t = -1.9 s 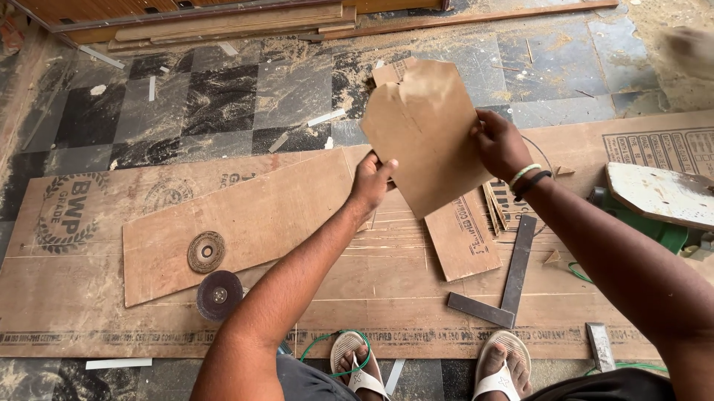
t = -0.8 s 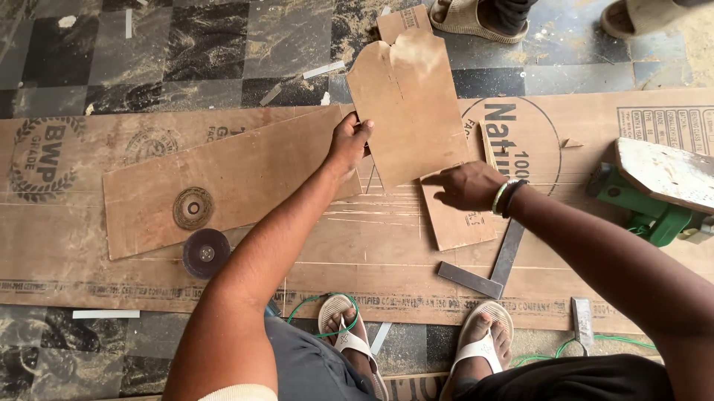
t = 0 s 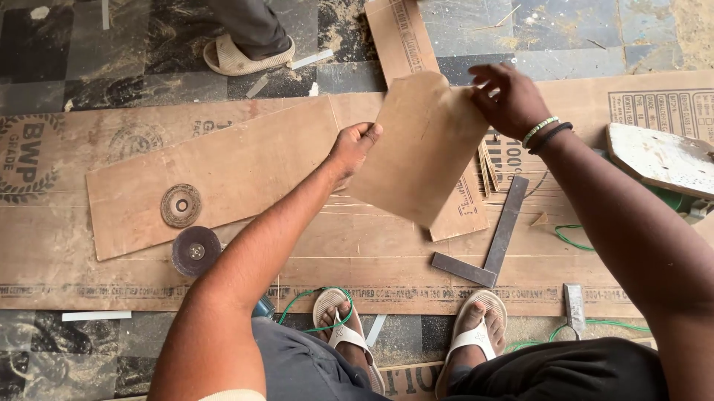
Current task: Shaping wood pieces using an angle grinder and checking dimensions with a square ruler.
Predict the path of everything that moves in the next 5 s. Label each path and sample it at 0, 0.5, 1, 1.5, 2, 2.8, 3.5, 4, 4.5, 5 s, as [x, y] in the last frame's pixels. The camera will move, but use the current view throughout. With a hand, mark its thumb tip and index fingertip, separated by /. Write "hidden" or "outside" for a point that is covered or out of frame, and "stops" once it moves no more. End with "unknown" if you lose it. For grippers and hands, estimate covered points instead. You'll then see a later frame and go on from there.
small plywood panel with scalloped edge: [418, 148] [410, 165] [410, 167] [422, 142] [425, 165] [421, 155] [414, 158] [434, 171] [451, 181] [431, 165]
left hand: [381, 127]/[389, 133] [386, 131]/[386, 136] [389, 133]/[387, 139] [382, 121]/[386, 131] [407, 152]/[369, 110] [402, 142]/[406, 125] [396, 144]/[400, 124] [423, 195]/[420, 143] [466, 196]/[455, 150] [452, 181]/[440, 135]
right hand: [471, 90]/[473, 68] [455, 119]/[436, 92] [461, 111]/[440, 99] [484, 94]/[472, 98] [468, 101]/[465, 110] [450, 124]/[446, 121] [438, 134]/[413, 119] [432, 131]/[435, 109] [446, 134]/[435, 110] [437, 120]/[438, 102]

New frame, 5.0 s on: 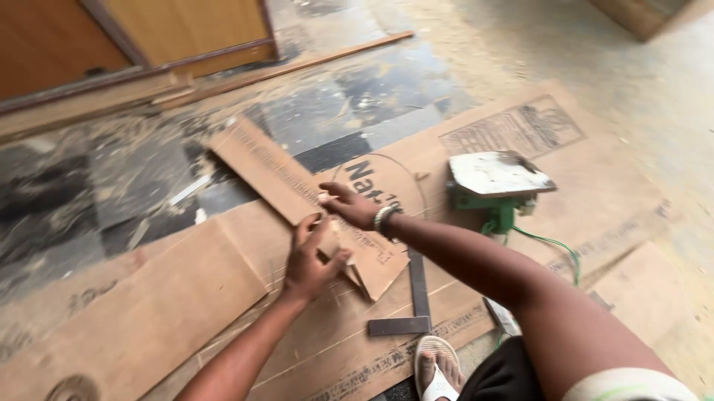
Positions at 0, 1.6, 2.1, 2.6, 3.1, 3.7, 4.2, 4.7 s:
small plywood panel with scalloped edge: [332, 243] [347, 218] [354, 220] [358, 218] [348, 222] [342, 231] [327, 244] [332, 240]
left hand: [352, 252]/[328, 216] [319, 204]/[282, 187] [318, 202]/[297, 206] [312, 207]/[292, 201] [309, 215]/[284, 191] [310, 217]/[290, 197] [309, 219]/[309, 196] [321, 238]/[315, 203]

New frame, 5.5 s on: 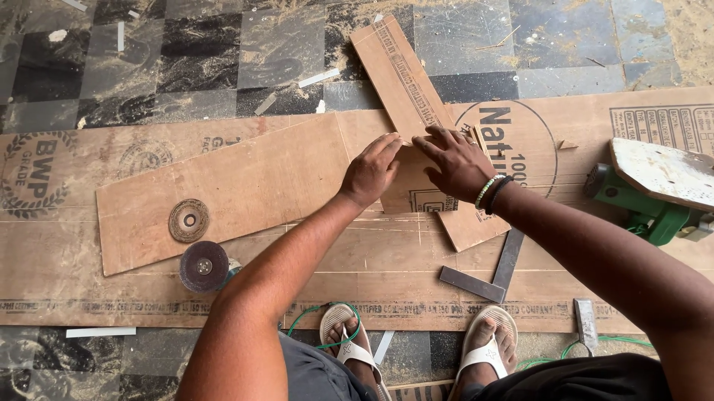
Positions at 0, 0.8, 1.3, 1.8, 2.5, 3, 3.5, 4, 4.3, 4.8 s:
small plywood panel with scalloped edge: [415, 180] [433, 183] [434, 184] [421, 187] [403, 202] [405, 205] [399, 201] [399, 199] [404, 201] [411, 204]
left hand: [395, 163]/[401, 141] [390, 163]/[390, 162] [399, 149]/[393, 163] [415, 168]/[383, 157] [412, 191]/[393, 150] [410, 178]/[393, 159] [396, 151]/[384, 170] [393, 146]/[388, 166] [404, 155]/[396, 163] [424, 195]/[399, 148]
right hand: [427, 173]/[415, 137] [449, 154]/[449, 158] [430, 163]/[431, 158] [419, 157]/[417, 156] [412, 235]/[409, 198] [412, 238]/[417, 220] [411, 251]/[428, 237] [398, 252]/[422, 244] [408, 252]/[430, 242] [418, 251]/[424, 229]

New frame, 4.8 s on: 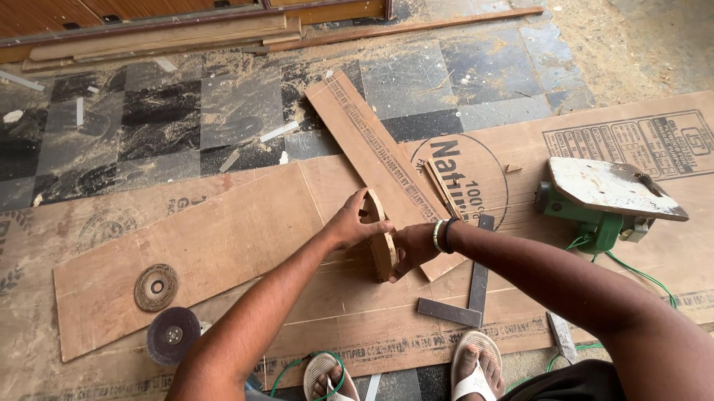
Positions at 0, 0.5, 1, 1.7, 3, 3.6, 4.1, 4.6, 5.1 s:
small plywood panel with scalloped edge: [380, 238] [382, 232] [385, 203] [384, 197] [384, 199] [394, 203] [387, 212] [389, 215] [396, 195]
left hand: [391, 229]/[364, 187] [385, 210]/[356, 187] [357, 186]/[329, 193] [338, 178]/[346, 198] [372, 207]/[361, 179] [373, 227]/[381, 191] [370, 234]/[388, 200] [371, 228]/[389, 196] [371, 205]/[362, 186]
right hand: [392, 283]/[396, 261] [402, 266]/[402, 247] [398, 186]/[402, 192] [412, 165]/[410, 169] [406, 191]/[385, 168] [400, 175]/[404, 159] [395, 176]/[402, 152] [391, 175]/[397, 149] [416, 168]/[420, 157]

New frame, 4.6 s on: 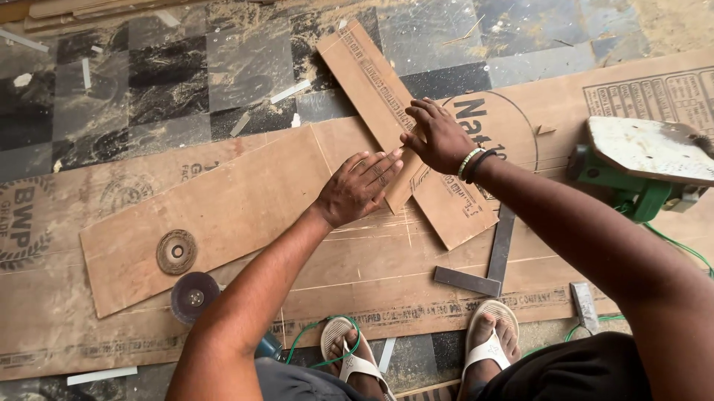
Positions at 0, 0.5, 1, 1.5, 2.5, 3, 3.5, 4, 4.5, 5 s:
small plywood panel with scalloped edge: [399, 180] [408, 158] [391, 139] [393, 127] [398, 118] [398, 119] [397, 120] [382, 88] [392, 118] [394, 119]
left hand: [381, 194]/[399, 160] [382, 170]/[372, 149] [334, 115]/[342, 127] [362, 123]/[349, 121] [377, 140]/[363, 131] [376, 138]/[363, 132] [376, 139]/[361, 131] [367, 102]/[364, 122] [354, 114]/[358, 128] [357, 117]/[363, 132]
right hand: [403, 137]/[410, 108] [430, 128]/[435, 116] [434, 112]/[432, 128] [437, 123]/[425, 133] [444, 119]/[431, 124] [440, 124]/[430, 132] [439, 127]/[430, 134] [387, 169]/[384, 146] [426, 107]/[421, 97] [427, 106]/[424, 95]

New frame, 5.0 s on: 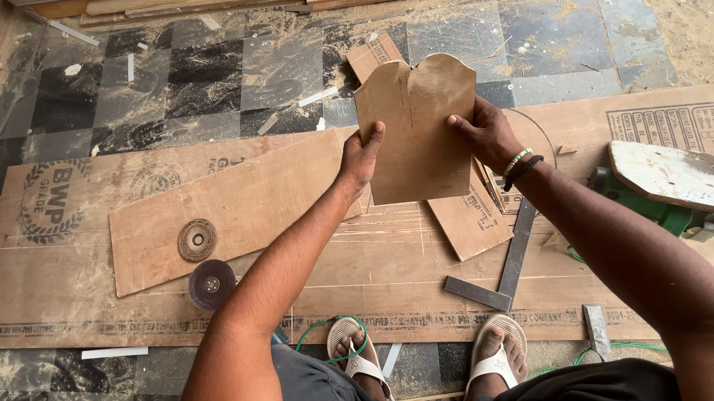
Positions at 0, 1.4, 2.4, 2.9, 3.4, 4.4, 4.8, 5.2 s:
small plywood panel with scalloped edge: [416, 130] [429, 226] [421, 215] [421, 215] [421, 215] [421, 215] [437, 228] [436, 215]
teal angle grinder with sanding disc: hidden [223, 289] [215, 273] [286, 217] [485, 176] [508, 166] [536, 169] [548, 165]
left hand: [382, 125]/[385, 140] [390, 228]/[375, 211] [251, 288]/[212, 299] [305, 246]/[306, 242] [501, 223]/[495, 218] [538, 237]/[512, 222] [417, 216]/[397, 185] [420, 204]/[410, 185]
right hand: [450, 118]/[448, 109] [454, 196]/[454, 192] [468, 191]/[472, 182] [397, 172]/[389, 180] [495, 147]/[475, 156] [516, 160]/[506, 165] [535, 160]/[536, 164] [543, 158]/[544, 159]

